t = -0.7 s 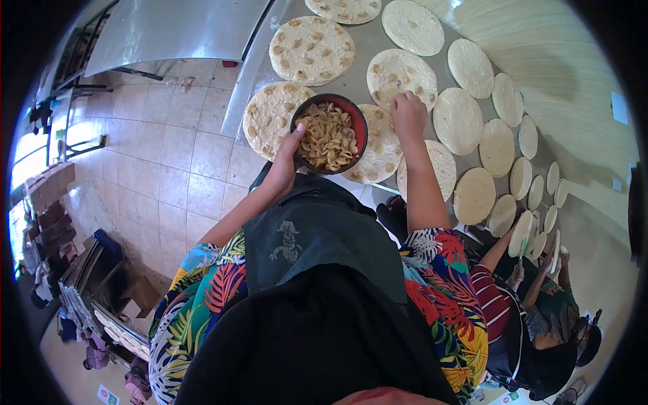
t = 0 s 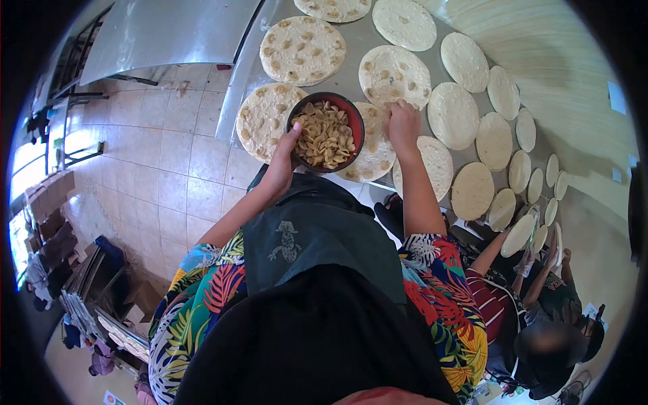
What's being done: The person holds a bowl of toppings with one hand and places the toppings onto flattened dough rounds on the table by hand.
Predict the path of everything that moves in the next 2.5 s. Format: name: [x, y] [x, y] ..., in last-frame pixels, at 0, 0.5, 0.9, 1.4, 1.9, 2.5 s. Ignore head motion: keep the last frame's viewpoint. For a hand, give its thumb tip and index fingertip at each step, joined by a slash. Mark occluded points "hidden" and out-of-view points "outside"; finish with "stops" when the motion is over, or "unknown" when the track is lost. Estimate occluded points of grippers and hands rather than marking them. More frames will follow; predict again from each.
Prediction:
black and red bowl of sliced mushrooms: [326, 133] [327, 132] [323, 129] [323, 128] [316, 122] [307, 116]
pinch of mushroom slices: hidden hidden hidden [331, 123] [393, 58] [385, 47]
left hand: [297, 125]/[312, 124] [296, 124]/[312, 124] [289, 121]/[306, 122] [295, 119]/[311, 120] [284, 116]/[299, 116] [274, 109]/[291, 111]
right hand: [392, 110]/[389, 106] [380, 99]/[378, 97] [358, 92]/[354, 87] [337, 125]/[335, 118] [390, 56]/[389, 53] [384, 46]/[383, 44]

